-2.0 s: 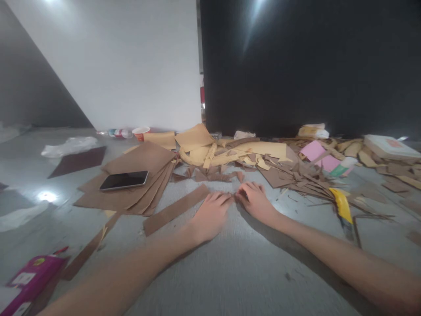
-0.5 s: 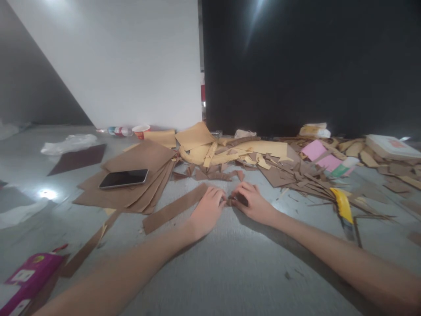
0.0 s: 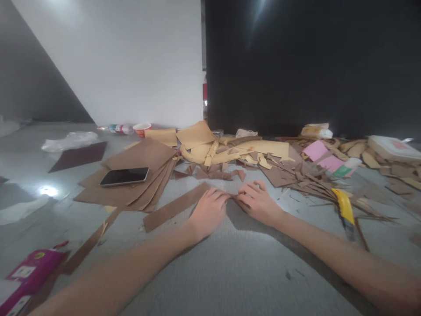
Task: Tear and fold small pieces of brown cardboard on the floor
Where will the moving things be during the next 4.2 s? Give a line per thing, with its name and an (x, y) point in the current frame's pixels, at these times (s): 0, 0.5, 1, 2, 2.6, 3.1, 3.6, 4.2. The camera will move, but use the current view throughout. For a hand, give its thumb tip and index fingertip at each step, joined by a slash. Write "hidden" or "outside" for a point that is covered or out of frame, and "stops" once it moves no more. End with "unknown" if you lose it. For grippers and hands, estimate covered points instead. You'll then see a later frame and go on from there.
left hand: (224, 201)/(233, 199) (225, 205)/(231, 206) (226, 206)/(233, 206) (224, 206)/(233, 206) (226, 209)/(231, 206) stops
right hand: (238, 199)/(237, 203) (236, 203)/(233, 205) (235, 200)/(236, 204) (234, 196)/(239, 203) (234, 196)/(238, 199) (237, 201)/(244, 212) (236, 205)/(246, 218) (239, 189)/(240, 197)

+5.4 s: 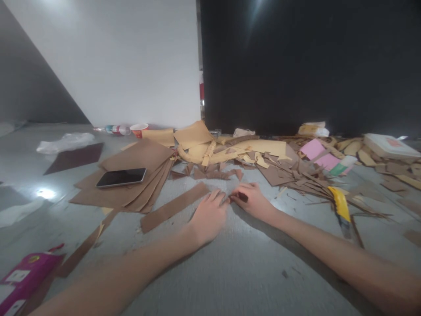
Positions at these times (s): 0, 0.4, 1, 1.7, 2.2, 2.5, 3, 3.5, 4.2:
left hand: (224, 209)/(230, 202) (224, 208)/(231, 201) (222, 207)/(232, 200) (227, 200)/(227, 204) (228, 199)/(225, 210) (228, 199)/(225, 210) (227, 196)/(223, 209) (227, 197)/(225, 208) (230, 200)/(225, 210)
right hand: (232, 196)/(234, 199) (237, 200)/(238, 205) (236, 201)/(235, 202) (232, 194)/(234, 200) (230, 200)/(237, 208) (231, 200)/(237, 210) (231, 200)/(236, 208) (233, 198)/(229, 198) (233, 197)/(229, 201)

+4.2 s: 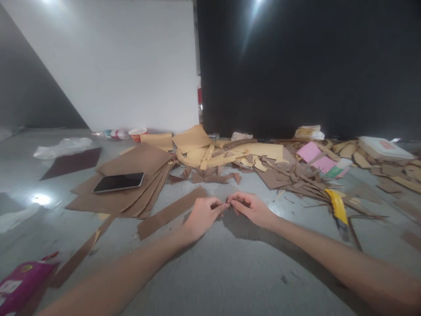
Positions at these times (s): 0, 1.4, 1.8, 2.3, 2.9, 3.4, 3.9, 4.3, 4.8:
short brown cardboard strip: (211, 178) (211, 178) (211, 178) (211, 178) (211, 178) (216, 187) (222, 196) stops
left hand: (228, 204)/(224, 214) (221, 193)/(221, 196) (223, 196)/(223, 201) (229, 201)/(228, 208) (230, 204)/(227, 216) (216, 195)/(215, 178) (215, 198)/(223, 191) (219, 198)/(226, 195) (220, 197)/(227, 194)
right hand: (231, 201)/(228, 205) (232, 205)/(222, 205) (231, 198)/(230, 203) (230, 203)/(234, 212) (229, 203)/(235, 211) (231, 199)/(237, 208) (233, 199)/(239, 209) stops

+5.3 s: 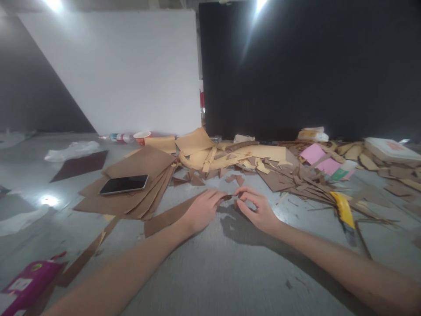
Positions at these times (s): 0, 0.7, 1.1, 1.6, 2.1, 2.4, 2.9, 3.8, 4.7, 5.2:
left hand: (224, 201)/(230, 197) (220, 202)/(229, 199) (221, 204)/(231, 202) (223, 203)/(230, 202) (224, 204)/(231, 203) (226, 206)/(232, 205) (222, 206)/(235, 201) (230, 202)/(231, 197) (231, 203)/(226, 202) (229, 207)/(230, 209)
right hand: (239, 201)/(243, 210) (239, 200)/(239, 207) (241, 199)/(239, 204) (236, 203)/(236, 209) (238, 201)/(234, 202) (237, 202)/(234, 203) (236, 203)/(238, 207) (238, 203)/(235, 202) (236, 203)/(233, 202) (234, 206)/(231, 205)

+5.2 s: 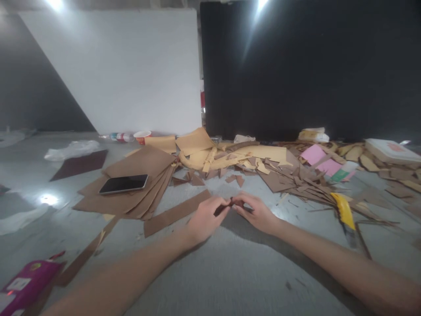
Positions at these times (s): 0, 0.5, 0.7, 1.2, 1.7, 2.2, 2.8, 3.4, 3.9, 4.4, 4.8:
left hand: (229, 208)/(229, 209) (231, 211)/(232, 211) (231, 211)/(232, 211) (231, 211)/(232, 212) (230, 210)/(230, 210) (230, 211)/(231, 212) (229, 209)/(231, 209) (227, 202)/(227, 197) (224, 195)/(226, 192) (227, 202)/(231, 197) (228, 210)/(234, 205)

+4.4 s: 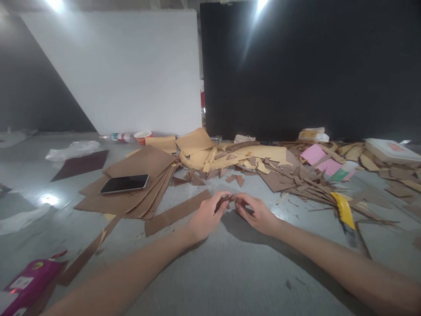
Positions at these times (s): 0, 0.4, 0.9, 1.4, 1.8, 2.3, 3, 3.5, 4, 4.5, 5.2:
small triangular cardboard scrap: (240, 181) (240, 181) (240, 181) (240, 181) (240, 181) (240, 181) (237, 181) (230, 196) (230, 200) (229, 201) (228, 203)
left hand: (227, 202)/(231, 197) (228, 209)/(234, 205) (229, 210)/(234, 204) (229, 210)/(233, 205) (228, 207)/(232, 200) (230, 208)/(236, 203) (225, 207)/(237, 199) (228, 202)/(228, 190) (228, 199)/(229, 201) (227, 202)/(227, 196) (226, 200)/(229, 200)
right hand: (236, 206)/(230, 203) (236, 204)/(234, 208) (236, 202)/(235, 205) (235, 207)/(231, 209) (234, 204)/(231, 206) (238, 205)/(235, 207) (242, 192)/(238, 178) (238, 202)/(234, 202) (236, 204)/(233, 203) (237, 205)/(232, 203) (232, 210)/(228, 211)

